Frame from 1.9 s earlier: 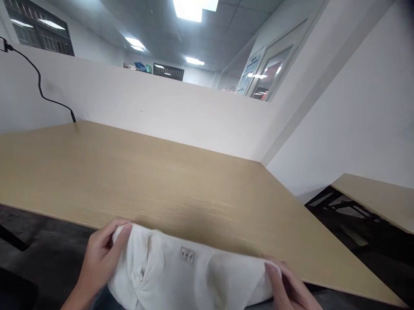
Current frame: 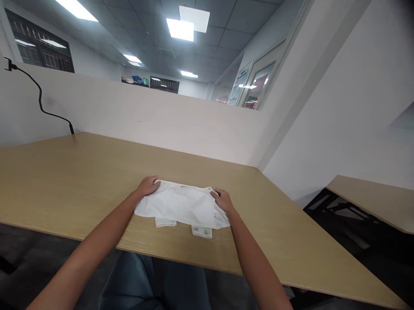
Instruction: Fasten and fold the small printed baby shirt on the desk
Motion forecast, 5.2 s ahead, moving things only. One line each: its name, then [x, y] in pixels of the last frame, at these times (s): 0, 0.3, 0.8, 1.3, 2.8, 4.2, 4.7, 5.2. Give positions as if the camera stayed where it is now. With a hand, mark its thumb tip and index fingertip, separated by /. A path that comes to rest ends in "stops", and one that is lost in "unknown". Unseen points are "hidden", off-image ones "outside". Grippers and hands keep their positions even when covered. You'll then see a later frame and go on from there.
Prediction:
white printed baby shirt: [182, 206] [182, 206] [182, 206] [182, 207] [182, 207] [181, 207] [183, 203] [189, 186]
left hand: [160, 182]/[159, 185] [160, 183]/[159, 185] [160, 182]/[158, 185] [161, 183]/[160, 185] [162, 184]/[161, 185] [162, 183]/[162, 184] [157, 172]/[156, 174] [144, 143]/[144, 147]
right hand: [211, 192]/[209, 193] [211, 192]/[209, 193] [211, 192]/[209, 193] [211, 192]/[209, 193] [211, 192]/[209, 194] [211, 192]/[209, 195] [216, 186]/[215, 190] [253, 169]/[250, 170]

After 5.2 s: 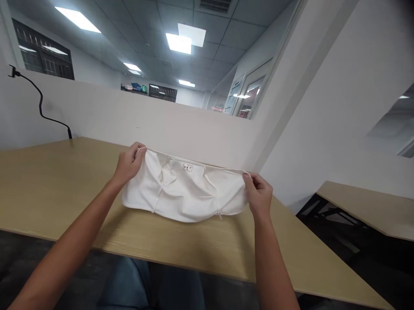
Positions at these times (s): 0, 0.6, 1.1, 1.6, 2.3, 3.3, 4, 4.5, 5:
white printed baby shirt: [186, 190] [180, 207] [180, 207] [187, 207] [180, 207] [186, 207] stops
left hand: [145, 149]/[145, 153] [158, 180]/[157, 184] [152, 185]/[151, 185] [190, 171]/[187, 169] [161, 185]/[161, 187] [155, 188]/[155, 184] [159, 188]/[159, 188] [164, 192]/[162, 187] [163, 190]/[162, 189]
right hand: [246, 175]/[243, 176] [212, 189]/[215, 197] [215, 191]/[219, 198] [216, 192]/[219, 199] [205, 188]/[199, 184] [212, 199]/[214, 199] [221, 192]/[223, 192] [209, 200]/[211, 197] [202, 198]/[201, 193]

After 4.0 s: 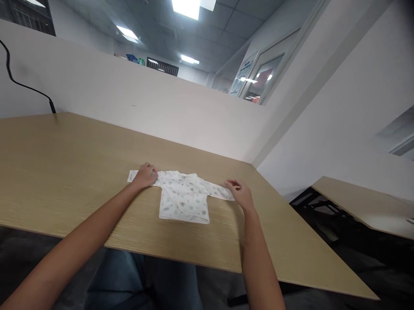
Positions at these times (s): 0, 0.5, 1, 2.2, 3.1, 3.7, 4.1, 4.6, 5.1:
left hand: [157, 175]/[157, 175] [161, 179]/[159, 174] [161, 177]/[159, 176] [170, 179]/[168, 174] [178, 191]/[179, 181] [181, 200]/[180, 187] [178, 200]/[176, 185] [176, 201]/[173, 184] [181, 191]/[179, 180]
right hand: [225, 183]/[226, 182] [209, 190]/[211, 186] [203, 188]/[202, 182] [196, 188]/[194, 182] [195, 187]/[193, 181] [186, 197]/[185, 186] [188, 199]/[188, 188] [189, 200]/[188, 188] [186, 189]/[186, 181]

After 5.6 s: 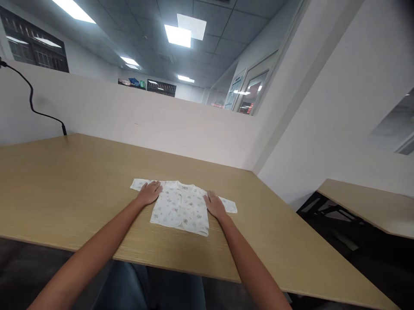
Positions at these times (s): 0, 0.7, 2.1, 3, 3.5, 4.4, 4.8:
left hand: [162, 188]/[162, 185] [164, 189]/[165, 192] [167, 192]/[161, 199] [168, 198]/[161, 204] [164, 191]/[159, 198] stops
right hand: [205, 197]/[207, 193] [212, 197]/[211, 192] [197, 199]/[197, 193] [193, 203]/[191, 205] [206, 197]/[204, 199] [202, 199]/[201, 201] [202, 199]/[200, 201]

